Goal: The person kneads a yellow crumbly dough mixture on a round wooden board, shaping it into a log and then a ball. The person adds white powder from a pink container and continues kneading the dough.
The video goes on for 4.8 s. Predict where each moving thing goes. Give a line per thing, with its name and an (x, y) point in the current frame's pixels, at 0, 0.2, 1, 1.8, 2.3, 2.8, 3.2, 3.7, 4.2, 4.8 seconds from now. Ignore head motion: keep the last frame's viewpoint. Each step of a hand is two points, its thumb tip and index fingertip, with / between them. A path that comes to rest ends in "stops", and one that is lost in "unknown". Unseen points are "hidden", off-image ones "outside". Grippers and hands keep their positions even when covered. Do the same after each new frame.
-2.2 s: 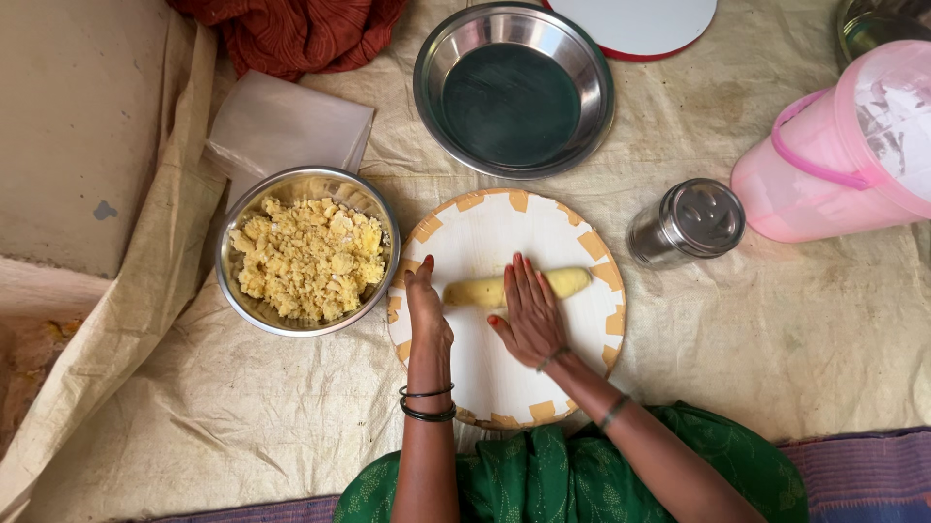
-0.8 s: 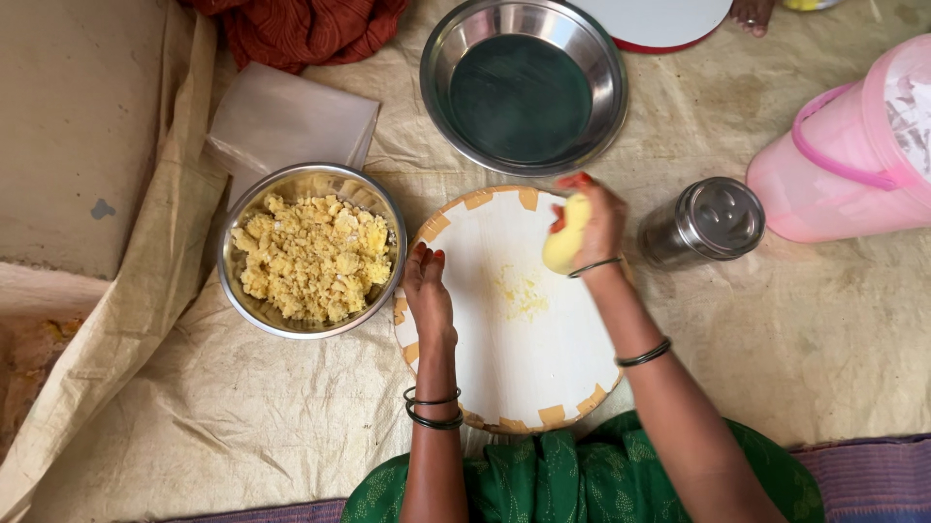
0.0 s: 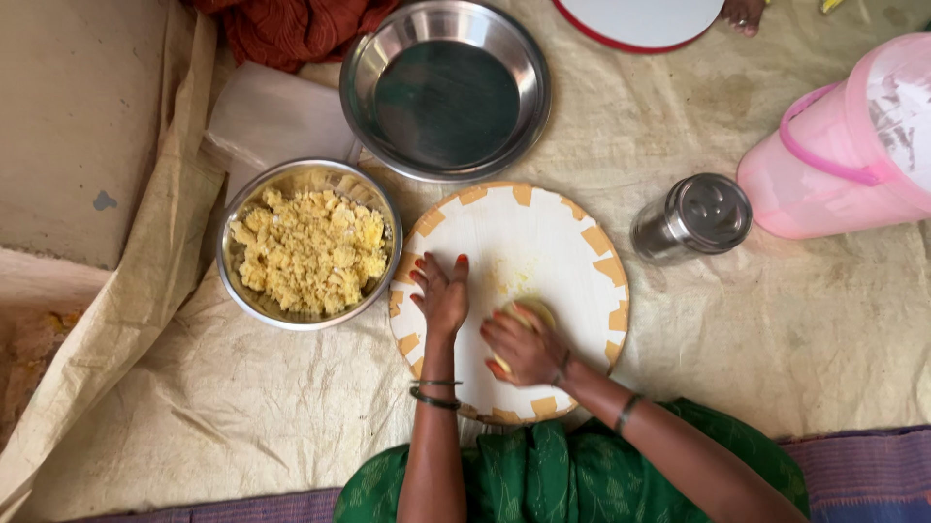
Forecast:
yellow dough: (524, 334) (523, 280) (519, 281) (515, 306) (510, 252) (519, 300) (510, 267) (514, 285) (511, 249) (519, 298)
left hand: (464, 258)/(423, 254) (459, 255)/(424, 255) (442, 252)/(422, 253) stops
right hand: (487, 359)/(486, 329) (500, 257)/(500, 234) (457, 290)/(463, 250) (471, 343)/(492, 290) (457, 208)/(491, 165) (466, 340)/(476, 287) (491, 242)/(515, 202) (512, 289)/(518, 244) (439, 244)/(463, 198) (473, 344)/(485, 297)

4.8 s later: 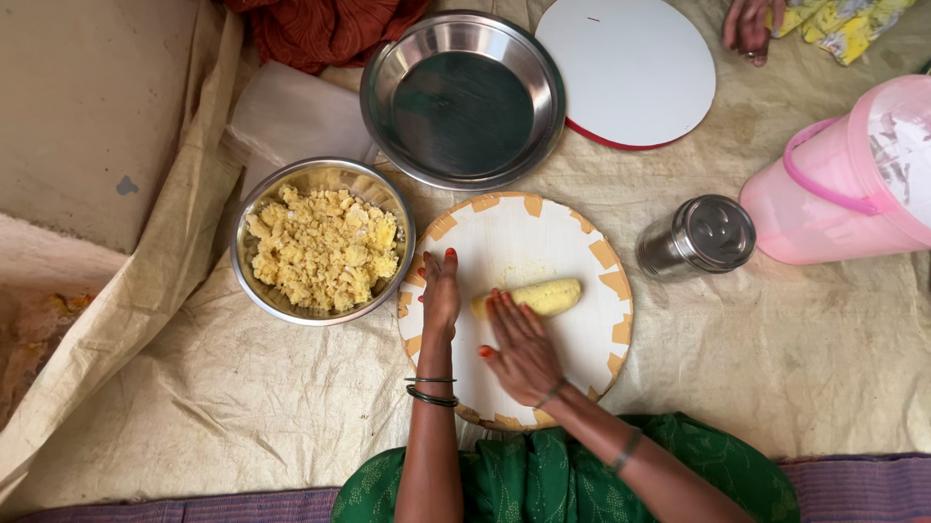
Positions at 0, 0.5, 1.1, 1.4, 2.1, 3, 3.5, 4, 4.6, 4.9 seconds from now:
yellow dough: (527, 301) (516, 241) (521, 288) (549, 283) stops
steel canister: (689, 240) (689, 240) (689, 240) (689, 240) (658, 220) (660, 223) (674, 222) (667, 214) stops
small round steel lid: (717, 231) (717, 231) (717, 231) (717, 231) (672, 208) (693, 203) (686, 206) (664, 177) (583, 189) (583, 178)
left hand: (451, 250)/(424, 253) (450, 249)/(424, 249) (469, 259)/(433, 253) (487, 259)/(465, 252) (515, 277)/(498, 259) (722, 255)/(702, 163) (716, 243)/(669, 176) (692, 166)/(654, 153) (587, 190)/(566, 193) (582, 189)/(554, 185)
right hand: (481, 344)/(494, 298) (505, 199)/(536, 163) (521, 284)/(544, 251) (621, 268)/(630, 256) (631, 234)/(694, 171) (640, 263)/(679, 238) (646, 251)/(694, 218) (644, 256)/(692, 219) (702, 249)/(729, 217) (718, 229)/(721, 210)

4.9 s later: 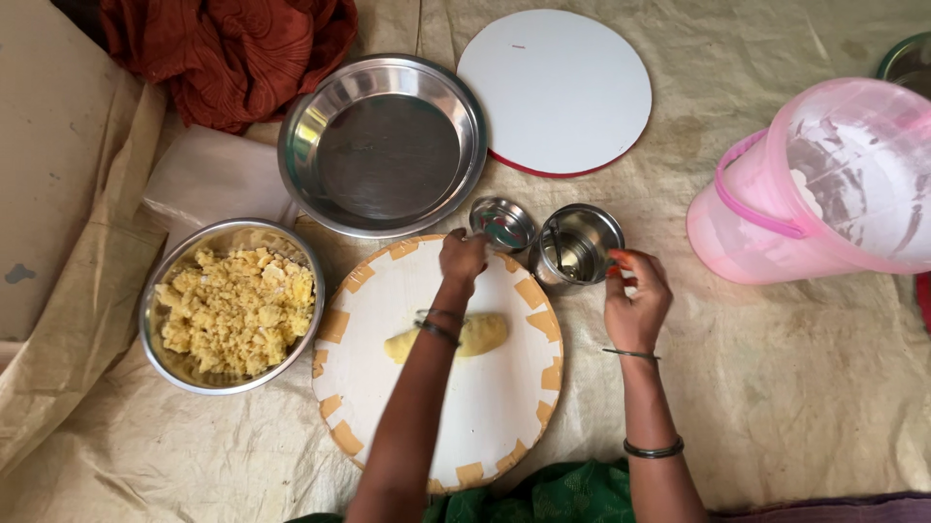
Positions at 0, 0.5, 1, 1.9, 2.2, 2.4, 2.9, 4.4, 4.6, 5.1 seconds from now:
steel canister: (576, 247) (576, 247) (576, 247) (576, 214) (564, 180) stops
pink plastic bucket: (822, 185) (822, 185) (822, 185) (822, 185) (822, 185) (830, 178) (810, 206) (681, 251) stops
small steel spoon: (559, 251) (564, 251) (570, 250) (539, 187) stops
left hand: (488, 233)/(467, 229) (382, 358)/(375, 331) (377, 338)/(377, 319) (391, 330)/(388, 310) (392, 329)/(389, 311) (394, 328)/(391, 308) (397, 329)/(394, 309) (379, 319)/(376, 301) (375, 319)/(373, 299) (364, 316)/(367, 301)
right hand: (615, 271)/(614, 251) (558, 236)/(564, 222) (592, 241)/(591, 227) (605, 226)/(591, 235) (611, 205)/(588, 225) (692, 193)/(734, 169) (738, 225)/(762, 235) (630, 291)/(628, 288) (648, 292)/(634, 279) (498, 313)/(498, 301)

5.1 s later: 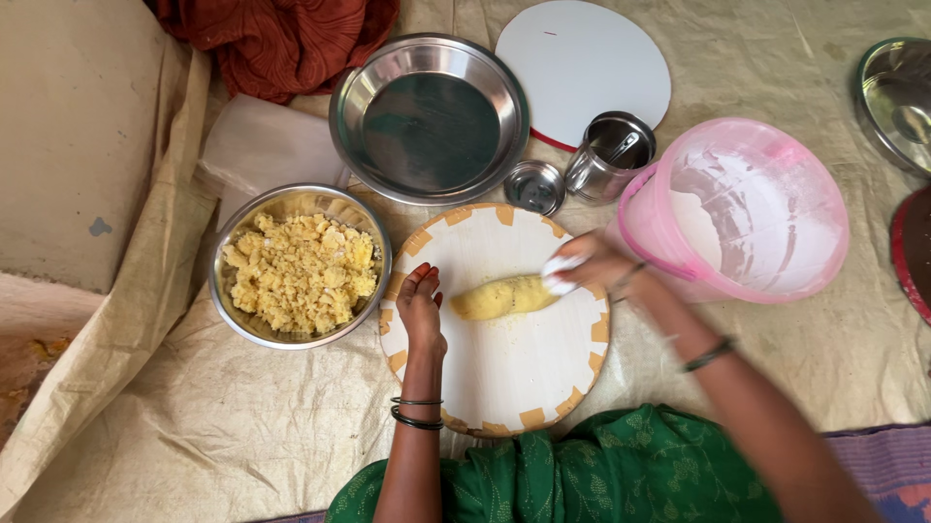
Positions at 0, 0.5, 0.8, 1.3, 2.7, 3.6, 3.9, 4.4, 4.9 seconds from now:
yellow dough: (506, 296) (506, 296) (506, 296) (503, 290) (531, 287) (499, 281) (504, 248) (503, 290) (506, 304)
left hand: (431, 280)/(430, 267) (431, 276)/(431, 262) (429, 276)/(429, 263) (420, 280)/(420, 265) (427, 277)/(427, 264) (429, 289)/(412, 279) (440, 279)/(408, 284) (436, 280)/(405, 282) (435, 282)/(410, 276)
right hand: (555, 276)/(550, 267) (551, 270)/(538, 263) (526, 284)/(513, 273) (477, 312)/(460, 287) (529, 270)/(527, 251) (473, 284)/(478, 269) (481, 243)/(493, 234) (459, 352)/(472, 294) (480, 343)/(494, 288)

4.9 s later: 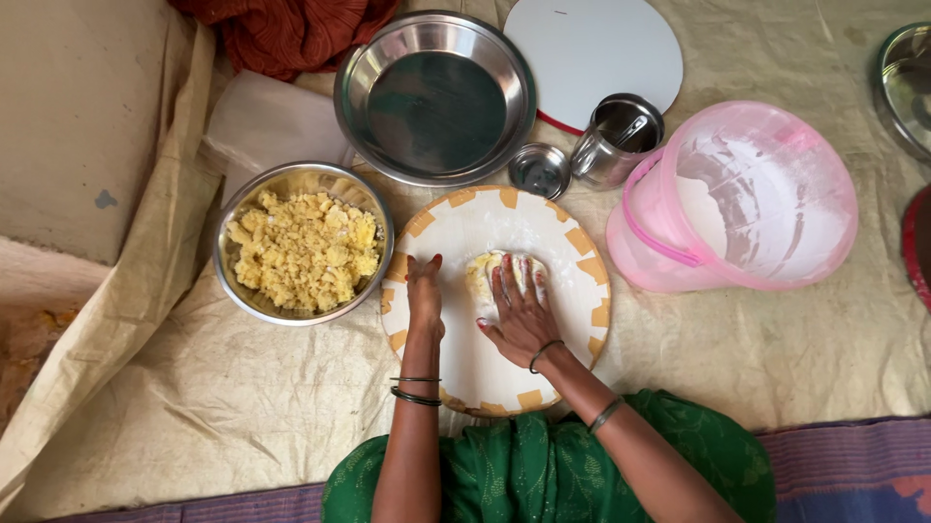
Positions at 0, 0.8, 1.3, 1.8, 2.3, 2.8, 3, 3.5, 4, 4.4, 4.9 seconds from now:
yellow dough: (505, 282) (492, 270) (492, 270) (492, 270) (508, 287) (509, 248) (506, 225) (509, 265) (478, 278) (464, 256) (491, 279)
left hand: (436, 262)/(412, 257) (478, 274)/(552, 280) (545, 331)/(603, 330) (497, 285)/(511, 284) (435, 253)/(420, 253) (428, 259)/(416, 256) (425, 258)/(416, 257) (419, 255)/(417, 253) (422, 255)/(409, 258) (423, 252)/(411, 257) (429, 251)/(409, 257)
right hand: (480, 322)/(494, 268) (532, 199)/(519, 187) (550, 159)/(542, 157) (490, 233)/(492, 221) (474, 325)/(472, 288) (468, 255)/(479, 237) (486, 222)/(495, 219) (493, 327)/(499, 283) (445, 306)/(482, 257) (440, 263)/(452, 239) (472, 295)/(487, 271)

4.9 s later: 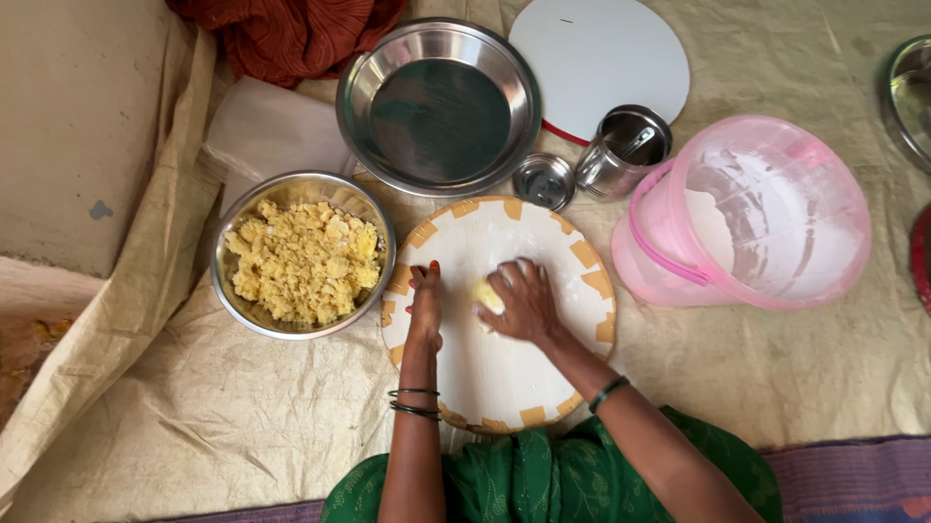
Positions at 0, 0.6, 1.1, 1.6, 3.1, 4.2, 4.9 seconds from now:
yellow dough: (499, 296) (502, 305) (528, 235) (531, 312) (489, 282) (538, 278) (531, 293)
right hand: (477, 307)/(492, 281) (466, 330)/(488, 303) (498, 243)/(523, 237) (494, 329)/(518, 306) (464, 276)/(473, 242) (507, 305)/(533, 275) (495, 293)/(500, 269)

